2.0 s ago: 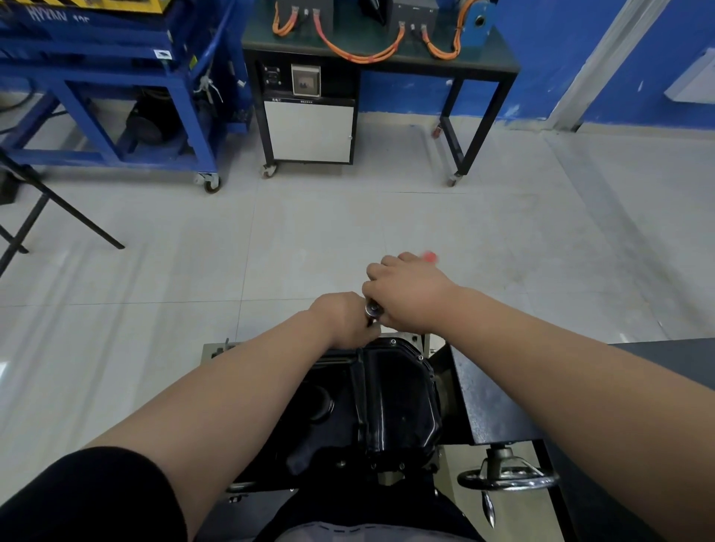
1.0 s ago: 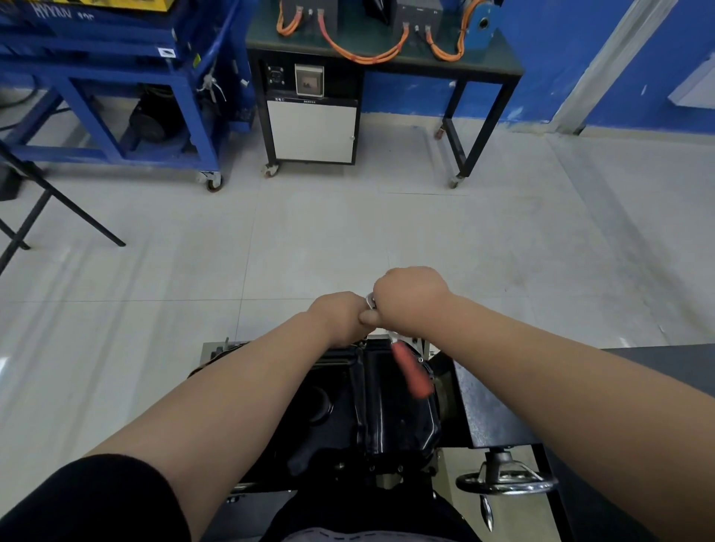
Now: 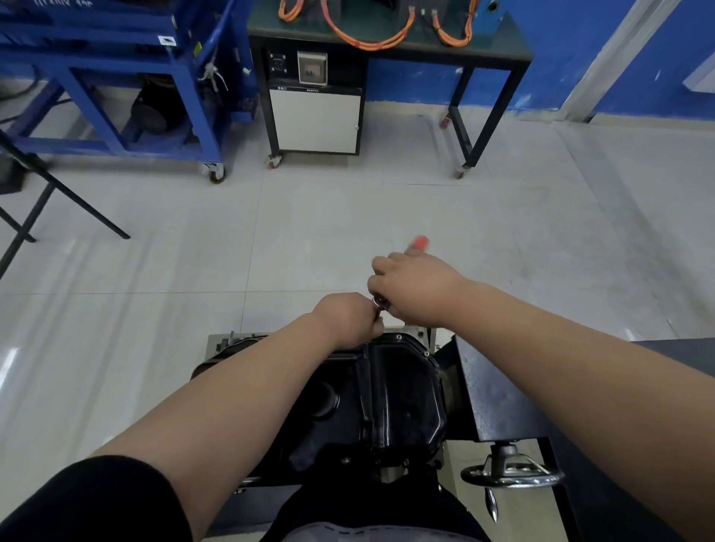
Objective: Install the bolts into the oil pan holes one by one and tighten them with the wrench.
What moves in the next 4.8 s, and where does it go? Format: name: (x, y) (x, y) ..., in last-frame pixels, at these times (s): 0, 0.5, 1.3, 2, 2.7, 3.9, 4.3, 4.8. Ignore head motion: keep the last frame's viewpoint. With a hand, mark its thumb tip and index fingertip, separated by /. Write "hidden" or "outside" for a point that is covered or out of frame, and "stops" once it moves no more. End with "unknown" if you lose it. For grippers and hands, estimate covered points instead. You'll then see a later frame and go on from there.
ratchet wrench with red handle and extension bar: (391, 285) (384, 302) (390, 296) (379, 316) (391, 348) (380, 324) (386, 307) (386, 274)
left hand: (379, 310)/(362, 321) (378, 311)/(363, 322) (382, 313)/(364, 326) (377, 320)/(361, 332) (369, 320)/(360, 331) (346, 313)/(352, 328) (333, 306)/(335, 311) (321, 308)/(327, 309)
right hand: (380, 298)/(377, 290) (378, 303)/(388, 297) (386, 301)/(383, 295) (380, 313)/(387, 313) (374, 317)/(399, 321) (384, 310)/(399, 313) (384, 303)/(380, 301) (391, 268)/(385, 274)

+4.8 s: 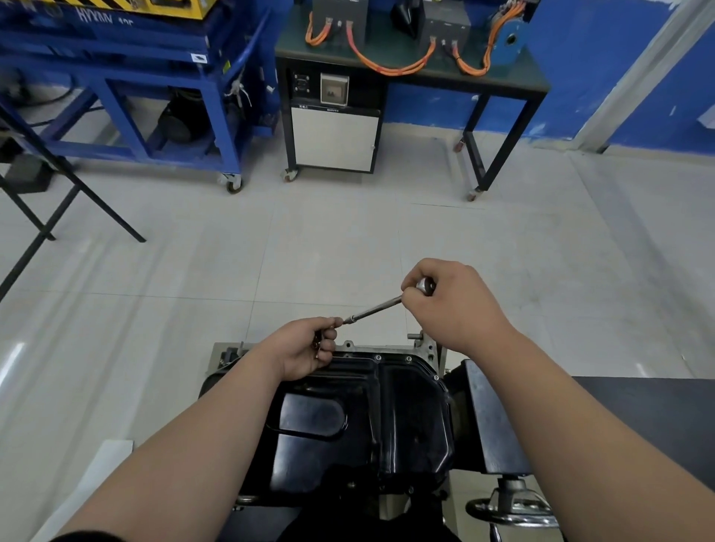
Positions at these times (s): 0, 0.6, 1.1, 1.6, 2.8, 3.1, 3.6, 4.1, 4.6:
ratchet wrench with red handle and extension bar: (404, 296) (410, 289) (410, 289) (395, 297) (403, 293) (405, 295) (384, 308) (367, 308) (366, 308)
small silver bolt: (333, 325) (332, 319) (332, 316) (338, 319) (317, 287) (317, 289) (333, 309) (349, 348) (349, 356)
left hand: (334, 324)/(340, 326) (334, 312)/(329, 324) (337, 306)/(329, 324) (344, 318)/(330, 327) (308, 275)/(322, 283) (312, 276)/(325, 287) (333, 300)/(343, 311) (347, 350)/(339, 351) (348, 336)/(338, 345)
right hand: (410, 290)/(404, 296) (420, 280)/(410, 289) (420, 280)/(411, 289) (393, 294)/(388, 294) (412, 285)/(408, 291) (414, 288)/(410, 295) (389, 306)/(387, 304) (367, 292)/(363, 292) (363, 295)/(361, 297)

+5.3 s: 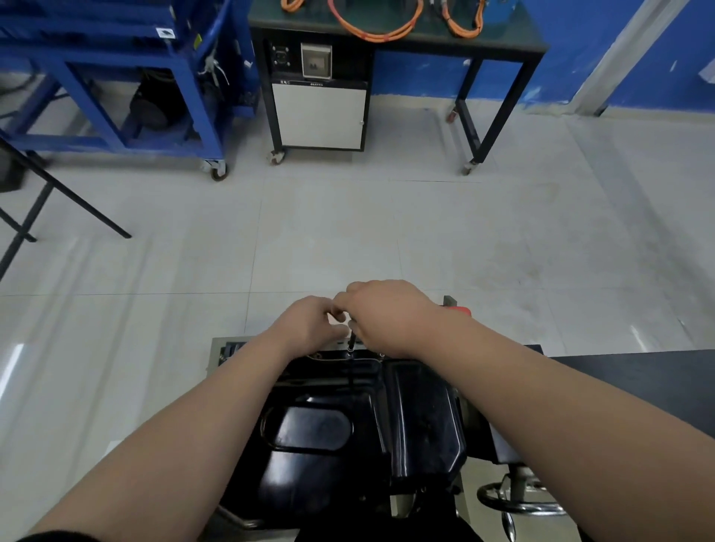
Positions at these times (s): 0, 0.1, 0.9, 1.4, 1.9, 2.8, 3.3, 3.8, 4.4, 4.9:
ratchet wrench with red handle and extension bar: (352, 333) (342, 327) (369, 366) (393, 358) (358, 317) (364, 321) (382, 374) (359, 332) (363, 319) (356, 318)
left hand: (343, 326)/(340, 330) (345, 331)/(337, 336) (345, 331)/(339, 340) (346, 330)/(336, 338) (362, 325)/(342, 337) (364, 325)/(345, 340) (355, 341)/(342, 350) (357, 335)/(338, 350) (366, 326)/(340, 340) (351, 324)/(336, 339)
right hand: (349, 315)/(333, 307) (343, 313)/(334, 305) (342, 328)/(380, 332) (345, 323)/(373, 328) (355, 316)/(357, 310) (358, 325)/(377, 324) (355, 341)/(388, 346) (358, 328)/(372, 332) (360, 318)/(364, 312) (343, 328)/(363, 319)

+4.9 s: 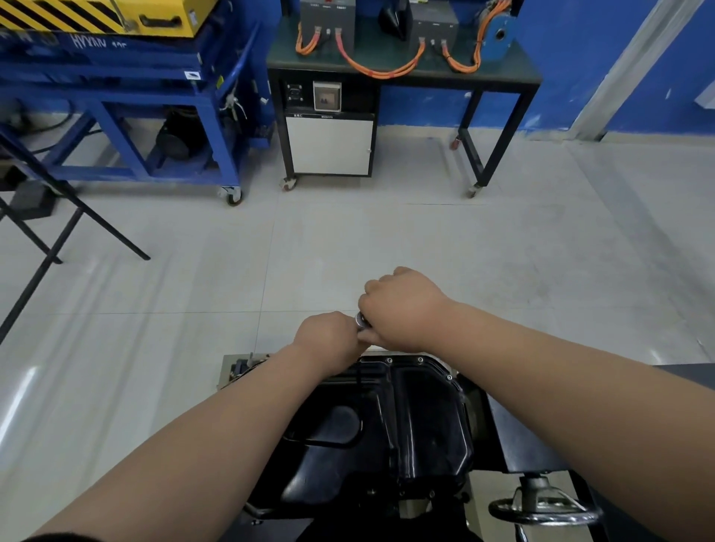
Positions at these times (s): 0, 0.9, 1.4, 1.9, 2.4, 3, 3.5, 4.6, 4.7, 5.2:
ratchet wrench with red handle and extension bar: (364, 320) (390, 359) (370, 327) (373, 316) (368, 327) (368, 324) (370, 324) (386, 360) (368, 328) (375, 315)
left hand: (360, 327)/(346, 341) (360, 331)/(350, 344) (370, 331)/(350, 346) (369, 331)/(349, 342) (369, 331)/(353, 346) (370, 331)/(353, 343) (370, 334)/(351, 342) (363, 335)/(346, 342) (371, 333)/(351, 340) (375, 332)/(356, 340)
right hand: (353, 326)/(371, 319) (358, 327)/(386, 330) (365, 329)/(375, 321) (370, 319)/(364, 311) (369, 328)/(379, 322) (369, 322)/(386, 322) (359, 316)/(366, 310) (355, 330)/(383, 331) (363, 323)/(367, 316) (377, 315)/(368, 312)

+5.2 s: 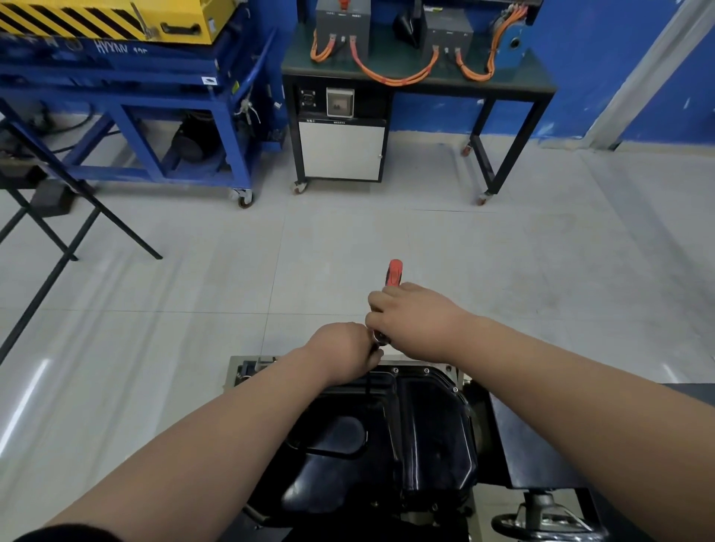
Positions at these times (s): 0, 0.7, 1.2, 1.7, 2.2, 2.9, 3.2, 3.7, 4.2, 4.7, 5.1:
ratchet wrench with red handle and extension bar: (382, 326) (393, 361) (379, 335) (377, 330) (370, 333) (375, 328) (367, 344) (363, 362) (368, 355) (369, 304) (375, 301)
small silver bolt: hidden hidden hidden hidden hidden hidden hidden hidden hidden (323, 332) (307, 329)
left hand: (382, 343)/(363, 350) (368, 343)/(352, 354) (378, 340)/(358, 353) (379, 339)/(358, 350) (368, 342)/(353, 354) (375, 342)/(357, 351) (358, 349)/(353, 359) (335, 350)/(347, 359) (327, 340)/(327, 345) (322, 327)/(325, 338) (312, 327)/(305, 333)
right hand: (385, 328)/(376, 323) (368, 340)/(384, 345) (378, 330)/(379, 327) (382, 328)/(375, 322) (366, 335)/(382, 333) (373, 330)/(366, 319) (364, 341)/(379, 332) (364, 350)/(372, 351) (362, 354)/(374, 345) (374, 296)/(374, 298) (375, 290)/(373, 296)

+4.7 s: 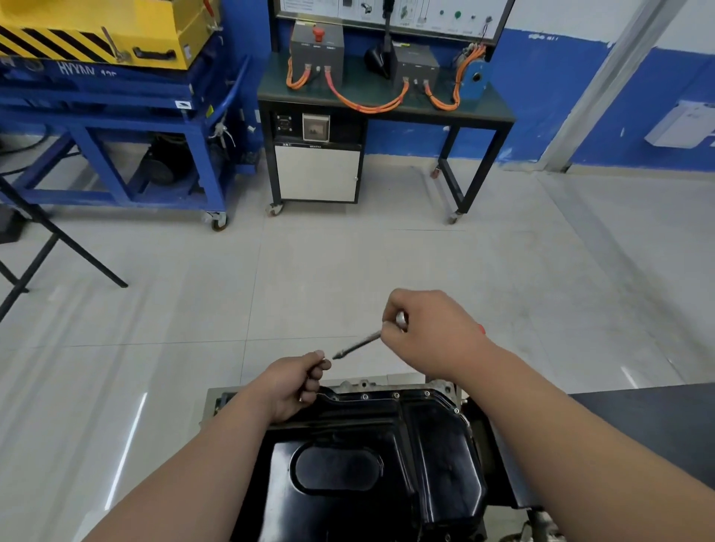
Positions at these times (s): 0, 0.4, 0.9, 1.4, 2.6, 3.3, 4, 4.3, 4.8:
ratchet wrench with red handle and extension bar: (382, 332) (382, 327) (387, 325) (386, 327) (358, 348) (397, 350) (330, 361) (339, 357) (352, 347)
small silver bolt: (325, 361) (309, 359) (312, 351) (317, 355) (336, 396) hidden hidden hidden hidden
left hand: (323, 355)/(328, 367) (313, 356)/(307, 364) (320, 350)/(309, 363) (329, 351)/(314, 365) (333, 378)/(325, 389) (328, 374)/(331, 375) (334, 374)/(321, 383) (332, 367)/(329, 365) (347, 367)/(333, 377)
right hand: (386, 323)/(386, 326) (388, 318)/(387, 324) (395, 318)/(394, 325) (392, 318)/(392, 324) (352, 337)/(351, 336) (330, 363)/(315, 352) (329, 358)/(348, 360) (343, 349)/(342, 351) (359, 345)/(350, 344)

